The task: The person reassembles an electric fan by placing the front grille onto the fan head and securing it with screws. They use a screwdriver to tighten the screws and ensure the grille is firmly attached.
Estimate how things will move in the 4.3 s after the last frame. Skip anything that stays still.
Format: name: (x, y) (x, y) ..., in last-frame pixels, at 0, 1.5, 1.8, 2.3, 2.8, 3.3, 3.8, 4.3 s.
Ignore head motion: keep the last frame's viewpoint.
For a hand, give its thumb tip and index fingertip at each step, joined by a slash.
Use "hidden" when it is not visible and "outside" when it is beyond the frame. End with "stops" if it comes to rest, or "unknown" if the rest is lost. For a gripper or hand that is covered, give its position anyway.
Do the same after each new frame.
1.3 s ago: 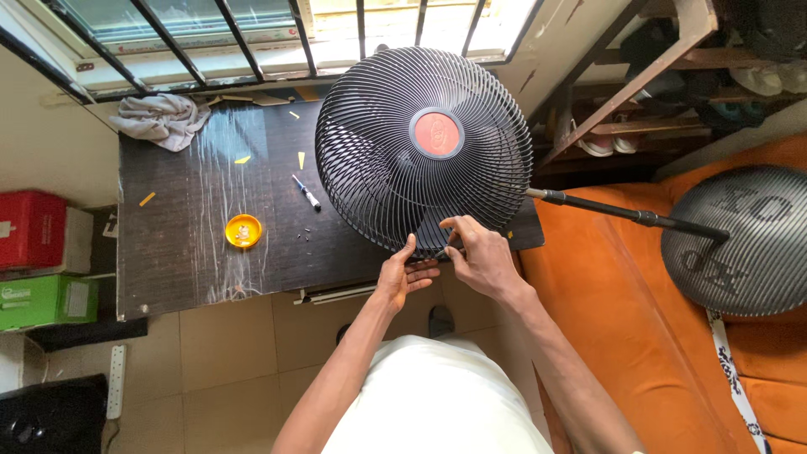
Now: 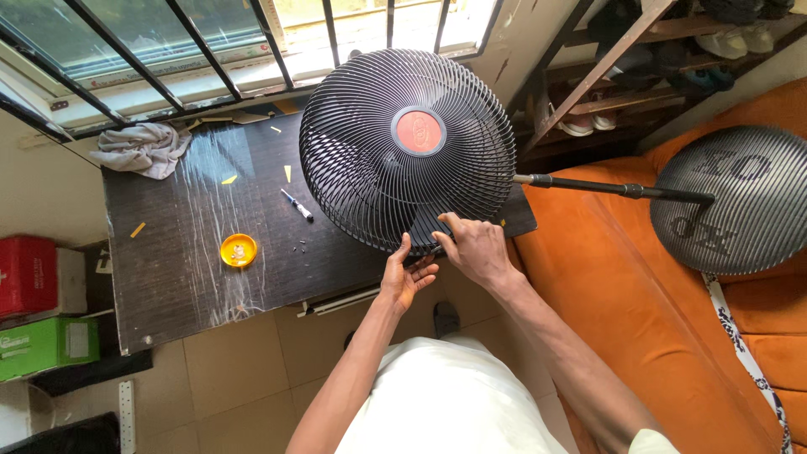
right hand: (435, 235)/(443, 217) (432, 239)/(433, 220) (432, 233)/(442, 222) (449, 245)/(432, 212) (435, 240)/(438, 222) (446, 243)/(431, 214) (434, 237)/(441, 219) (445, 247)/(437, 208)

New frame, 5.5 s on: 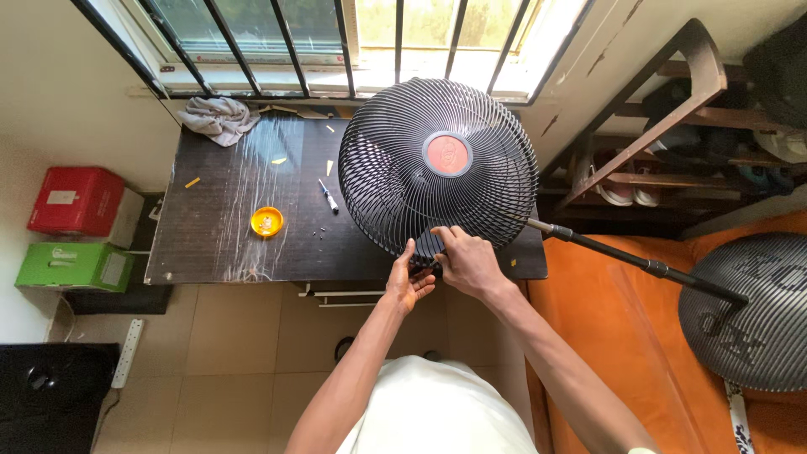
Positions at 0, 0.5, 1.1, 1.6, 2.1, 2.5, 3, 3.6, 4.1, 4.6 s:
right hand: (438, 256)/(436, 231) (443, 261)/(428, 225) (437, 250)/(441, 230) (434, 245)/(437, 231) (437, 249)/(436, 224) (440, 248)/(438, 220) (433, 241)/(439, 233) (432, 248)/(433, 227) (442, 251)/(433, 211) (438, 249)/(434, 233)

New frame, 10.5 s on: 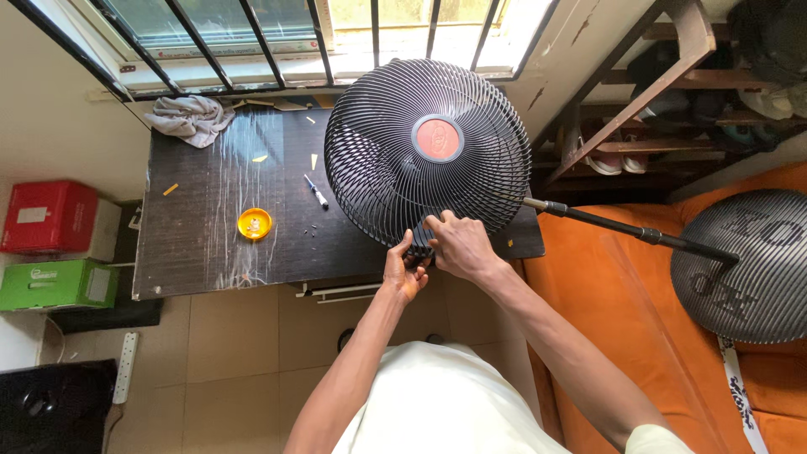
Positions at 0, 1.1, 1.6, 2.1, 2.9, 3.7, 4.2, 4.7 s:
black-handled screwdriver: (432, 241) (438, 240) (444, 240) (489, 246) (502, 263) (481, 255) (453, 249) (449, 249)
left hand: (405, 229)/(418, 252) (405, 228)/(421, 249) (405, 229)/(422, 253) (424, 258)/(420, 259) (429, 262)/(416, 260) (425, 267)/(418, 255) (411, 263)/(417, 259) (409, 259)/(420, 258)
right hand: (432, 244)/(434, 227) (430, 235)/(438, 215) (431, 248)/(437, 239) (475, 245)/(476, 241) (490, 262)/(488, 260) (466, 259)/(470, 249) (444, 253)/(445, 244) (442, 253)/(443, 243)

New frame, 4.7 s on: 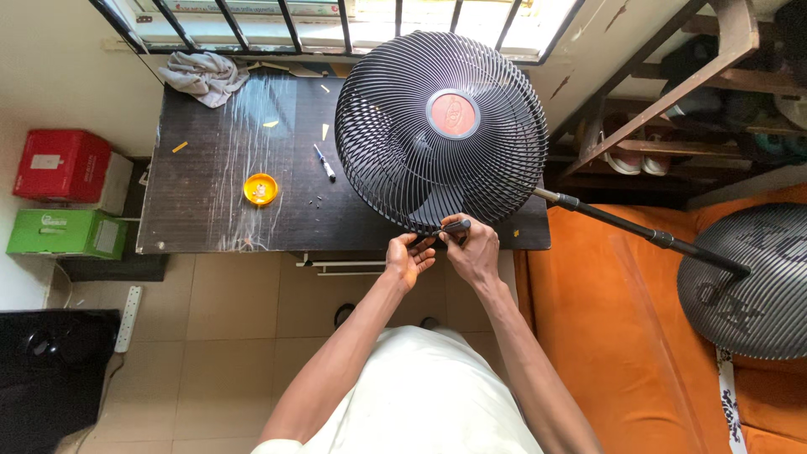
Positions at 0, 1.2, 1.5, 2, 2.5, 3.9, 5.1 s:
left hand: (410, 236)/(421, 236) (424, 246)/(430, 241) (422, 229)/(427, 236) (437, 215)/(448, 228) (443, 212)/(439, 224) (394, 215)/(422, 240) (396, 214)/(423, 240)
right hand: (442, 232)/(445, 222) (445, 225)/(447, 212) (440, 226)/(446, 216) (440, 224)/(448, 220) (442, 225)/(445, 204) (440, 229)/(441, 220) (438, 223)/(440, 219)

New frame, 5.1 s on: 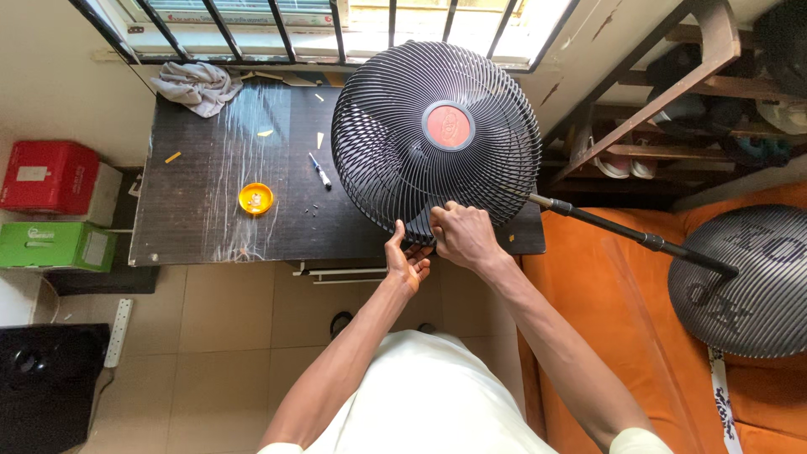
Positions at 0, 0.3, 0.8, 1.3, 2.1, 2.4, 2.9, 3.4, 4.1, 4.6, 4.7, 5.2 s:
black-handled screwdriver: (436, 232) (441, 231) (441, 231) (444, 231) (444, 231) (447, 223) (482, 214) (383, 206) (278, 198) (272, 193) stops
left hand: (395, 221)/(422, 245) (396, 220)/(420, 245) (396, 219)/(422, 243) (396, 220)/(423, 245) (395, 220)/(423, 244) (396, 224)/(423, 241) (405, 249)/(413, 250) (373, 228)/(381, 226) (261, 226)/(232, 202) (253, 250)/(230, 222) stops
right hand: (437, 228)/(440, 224) (439, 230)/(440, 211) (440, 234)/(443, 222) (447, 235)/(435, 206) (438, 228)/(444, 207) (435, 229)/(440, 219) (471, 212)/(466, 210) (370, 207)/(374, 205) (272, 201)/(281, 203) (290, 200)/(298, 198) (307, 207)/(313, 203) (304, 201)/(308, 203)

